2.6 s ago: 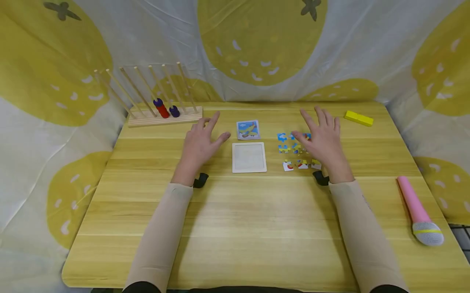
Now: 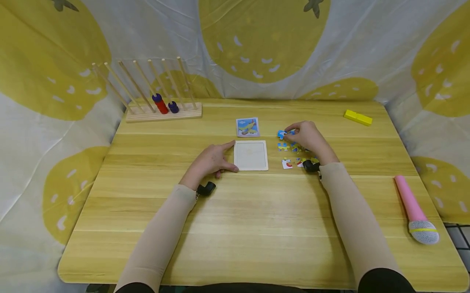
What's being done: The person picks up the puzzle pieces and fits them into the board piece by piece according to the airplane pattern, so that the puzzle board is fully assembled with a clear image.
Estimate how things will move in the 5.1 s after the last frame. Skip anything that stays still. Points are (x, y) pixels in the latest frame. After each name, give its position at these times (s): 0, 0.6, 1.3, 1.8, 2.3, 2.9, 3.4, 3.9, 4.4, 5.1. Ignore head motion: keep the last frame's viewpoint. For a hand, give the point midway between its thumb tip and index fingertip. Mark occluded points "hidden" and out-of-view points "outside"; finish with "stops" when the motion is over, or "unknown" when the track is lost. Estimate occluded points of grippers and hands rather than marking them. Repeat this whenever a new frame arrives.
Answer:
white square puzzle board: (251, 155) (259, 159) stops
blue cloud corner puzzle piece: (282, 134) (266, 140) (252, 152) stops
left hand: (233, 155) (241, 159) stops
right hand: (280, 134) (264, 141) (249, 151) (247, 152) (274, 132) (296, 130) (294, 132) stops

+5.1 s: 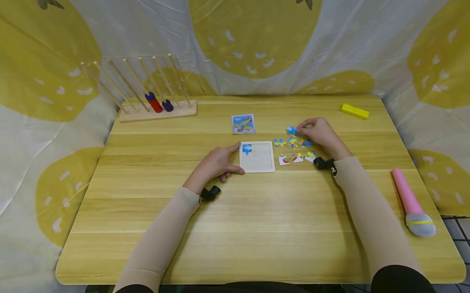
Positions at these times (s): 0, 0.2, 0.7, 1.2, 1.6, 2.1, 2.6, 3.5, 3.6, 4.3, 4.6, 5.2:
blue sky edge puzzle piece: (292, 130) (295, 131) (270, 142) (256, 148) stops
right hand: (292, 130) (293, 129) (270, 139) (255, 144) (250, 146) (249, 147) (296, 124) (303, 128) (303, 128) (301, 129) (302, 130) (295, 133)

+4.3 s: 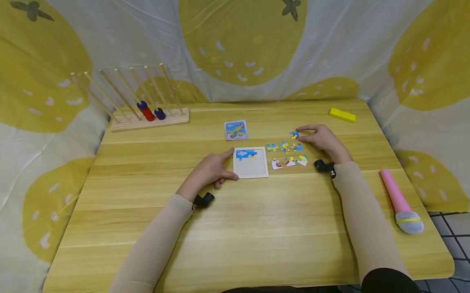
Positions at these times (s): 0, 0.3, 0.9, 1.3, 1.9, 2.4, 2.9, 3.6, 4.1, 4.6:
red airplane tail puzzle piece: (295, 135) (295, 135) (288, 137) (264, 150) (260, 153) stops
right hand: (292, 134) (293, 135) (286, 138) (262, 150) (255, 154) (252, 155) (252, 155) (270, 145) stops

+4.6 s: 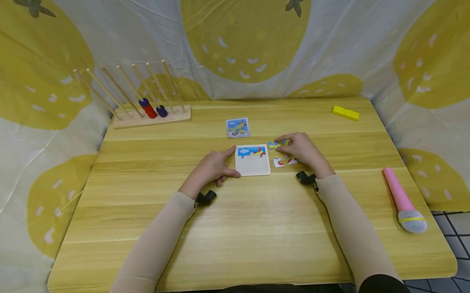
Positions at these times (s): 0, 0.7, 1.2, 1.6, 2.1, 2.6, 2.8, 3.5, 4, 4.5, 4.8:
blue and yellow airplane nose puzzle piece: (273, 146) (249, 155) (244, 159) stops
right hand: (270, 146) (247, 155) (239, 160) (239, 160) (236, 159) (234, 160) (233, 160) (273, 132) (286, 140) (286, 144) (285, 145)

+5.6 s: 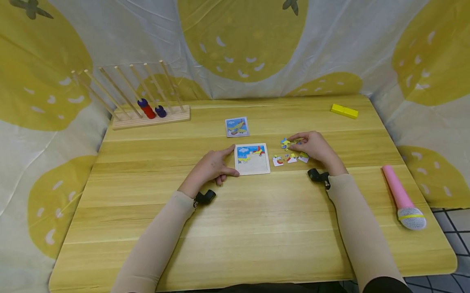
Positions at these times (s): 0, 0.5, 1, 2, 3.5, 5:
yellow airplane body puzzle piece: (286, 143) (253, 158) stops
right hand: (283, 144) (251, 157) (246, 158) (268, 142) (296, 143) (295, 143)

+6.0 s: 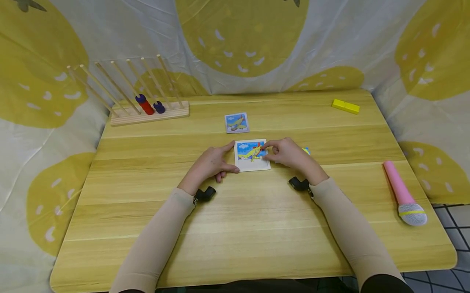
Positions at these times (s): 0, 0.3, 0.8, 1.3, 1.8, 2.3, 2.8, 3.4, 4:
right hand: (257, 154) (253, 156) (254, 156) (253, 156) (270, 141) (276, 156) stops

